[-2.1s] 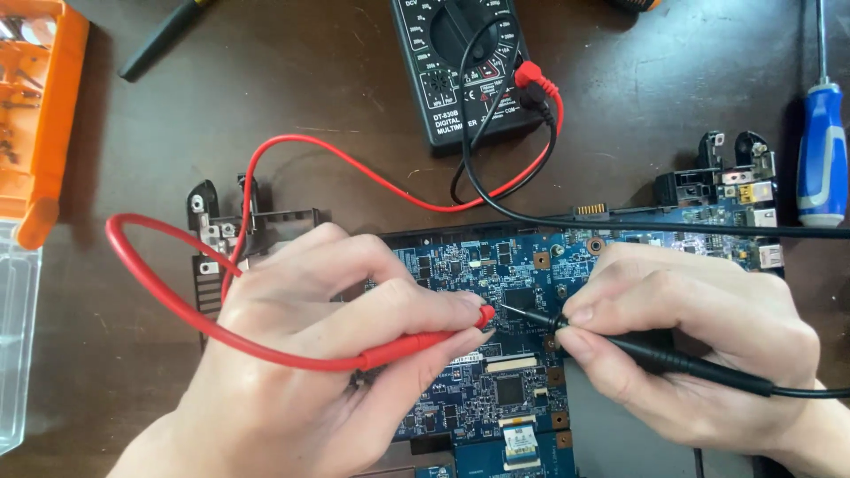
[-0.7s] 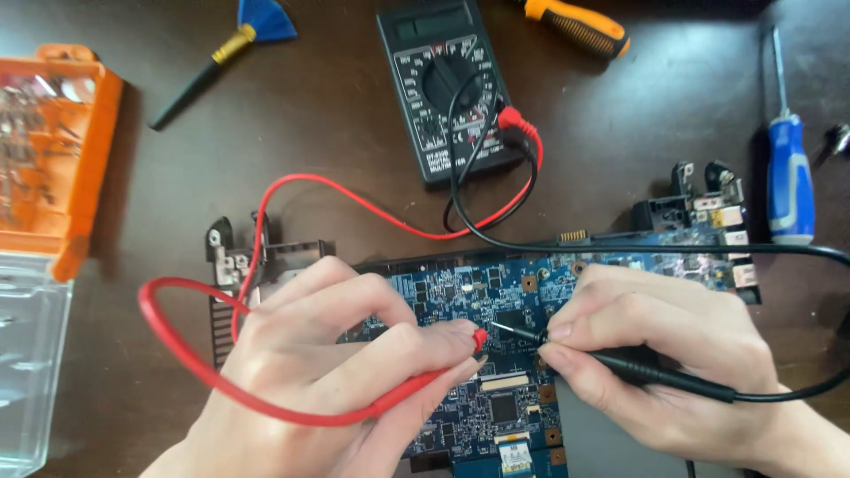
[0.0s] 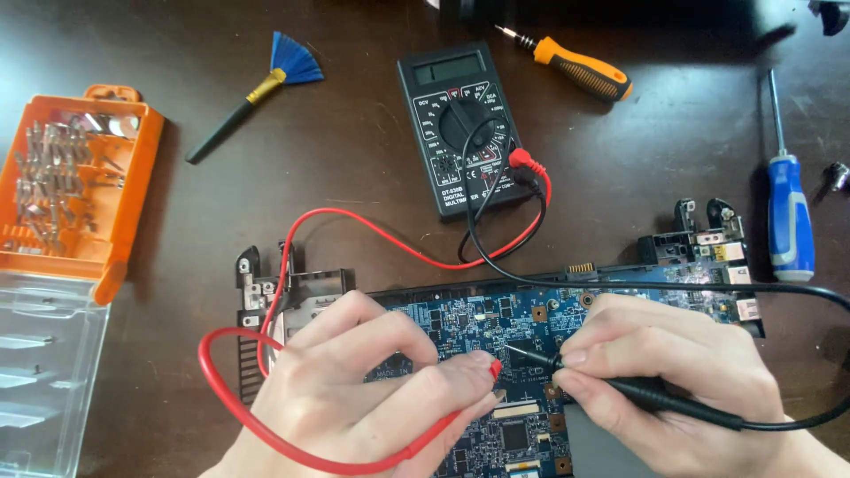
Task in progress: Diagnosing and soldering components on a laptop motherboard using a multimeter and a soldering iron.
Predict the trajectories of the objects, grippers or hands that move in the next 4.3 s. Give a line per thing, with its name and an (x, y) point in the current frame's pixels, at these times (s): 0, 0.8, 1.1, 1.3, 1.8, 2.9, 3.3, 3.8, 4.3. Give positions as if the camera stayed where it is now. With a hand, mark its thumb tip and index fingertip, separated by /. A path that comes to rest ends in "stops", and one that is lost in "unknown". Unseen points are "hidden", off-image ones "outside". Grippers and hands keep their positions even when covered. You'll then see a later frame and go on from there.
red multimeter probe: (449, 417) (449, 406) (439, 402) (423, 390) (438, 401) (380, 212) (413, 225) stops
black multimeter probe: (631, 389) (623, 394) (639, 395) (639, 398) (630, 397) (687, 220) (685, 215) (622, 218) (622, 218)
left hand: (482, 385)/(484, 372) (482, 381)/(483, 374) (472, 385)/(478, 373) (463, 378)/(470, 361) (471, 379)/(477, 372) (321, 254)/(314, 297) outside outside outside
right hand: (568, 387)/(585, 370) (564, 394)/(576, 378) (581, 389)/(592, 375) (578, 391)/(588, 378) (566, 392)/(580, 377) (657, 237)/(675, 168) (674, 218)/(676, 155) (676, 228)/(668, 174) (651, 235)/(650, 177)

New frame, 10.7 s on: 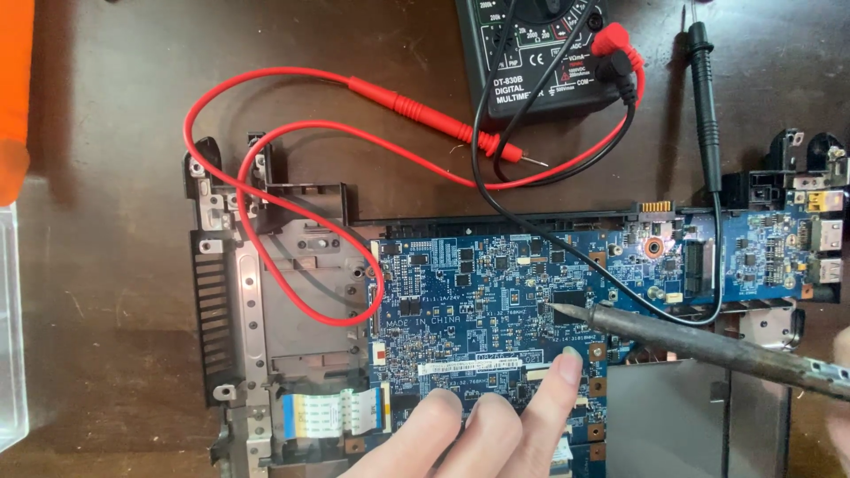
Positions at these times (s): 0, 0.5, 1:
left hand: (495, 385)/(564, 353) (497, 422)/(571, 392) (516, 468)/(583, 430)

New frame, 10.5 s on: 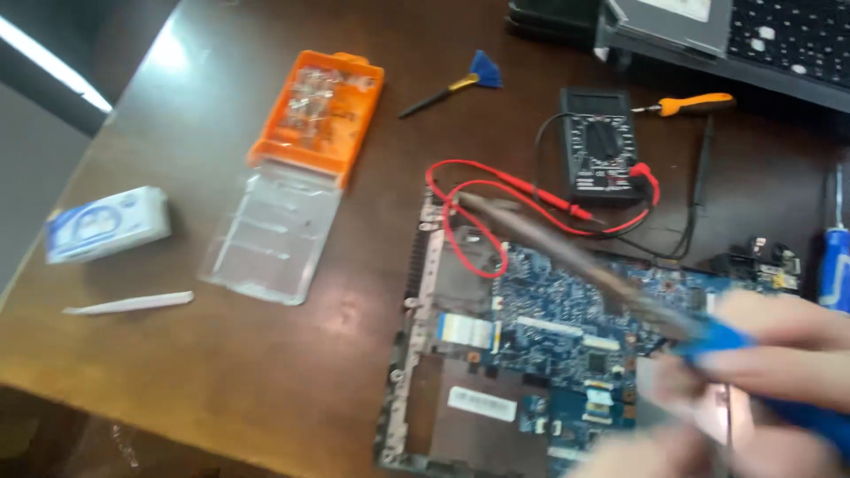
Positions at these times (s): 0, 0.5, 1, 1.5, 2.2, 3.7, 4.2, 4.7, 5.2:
blue-handled soldering iron: (711, 345) (98, 287) (69, 184) (5, 157) (68, 152) (130, 162) (109, 166) (117, 168) (129, 167)
orange bit case with clear lid: (297, 173) (297, 173) (297, 173) (286, 181) (278, 169) (288, 173) (287, 171) (291, 166) (276, 161)
right hand: (723, 399)/(718, 359) (145, 289)/(61, 312) (99, 185)/(93, 184) (315, 233)/(211, 171) (343, 218)/(195, 190) (343, 243)/(216, 233) (352, 236)/(199, 217) (351, 228)/(225, 218) (341, 222)/(216, 202)

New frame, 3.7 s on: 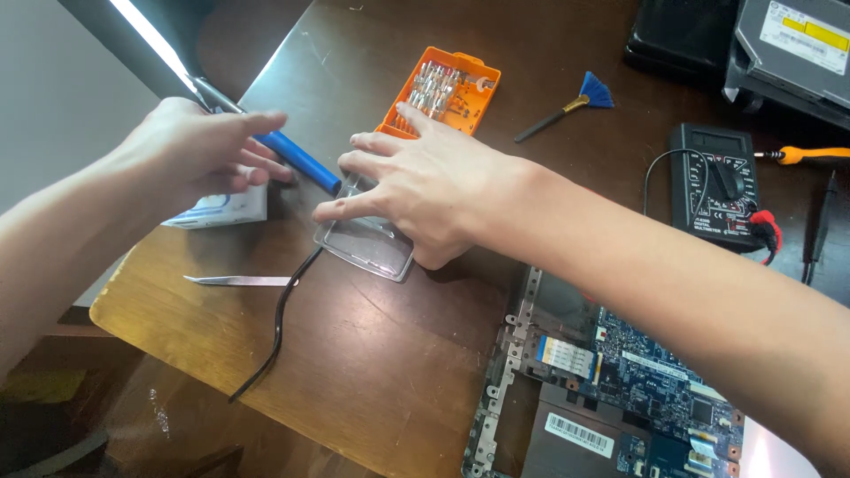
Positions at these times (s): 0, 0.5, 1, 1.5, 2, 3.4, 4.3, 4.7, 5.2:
blue-handled soldering iron: (262, 133) (263, 131) (259, 135) (264, 137) (272, 146) (252, 152) (256, 148) (257, 134) (265, 137)
orange bit case with clear lid: (405, 165) (408, 162) (414, 158) (414, 150) (415, 145) (418, 143) (409, 148) (423, 152) (425, 154)
left hand: (279, 124)/(267, 156) (169, 167)/(174, 159) (298, 280)/(297, 263) (325, 244)/(326, 240) (361, 276)/(378, 259) (311, 189)/(325, 165) (305, 170)/(302, 153) (278, 148)/(311, 122) (316, 280)/(284, 280)
right hand: (436, 243)/(319, 214) (448, 237)/(313, 195) (451, 228)/(336, 199) (453, 220)/(342, 182) (443, 226)/(342, 178) (431, 223)/(336, 168) (417, 227)/(333, 176) (451, 215)/(350, 188) (462, 225)/(352, 200)

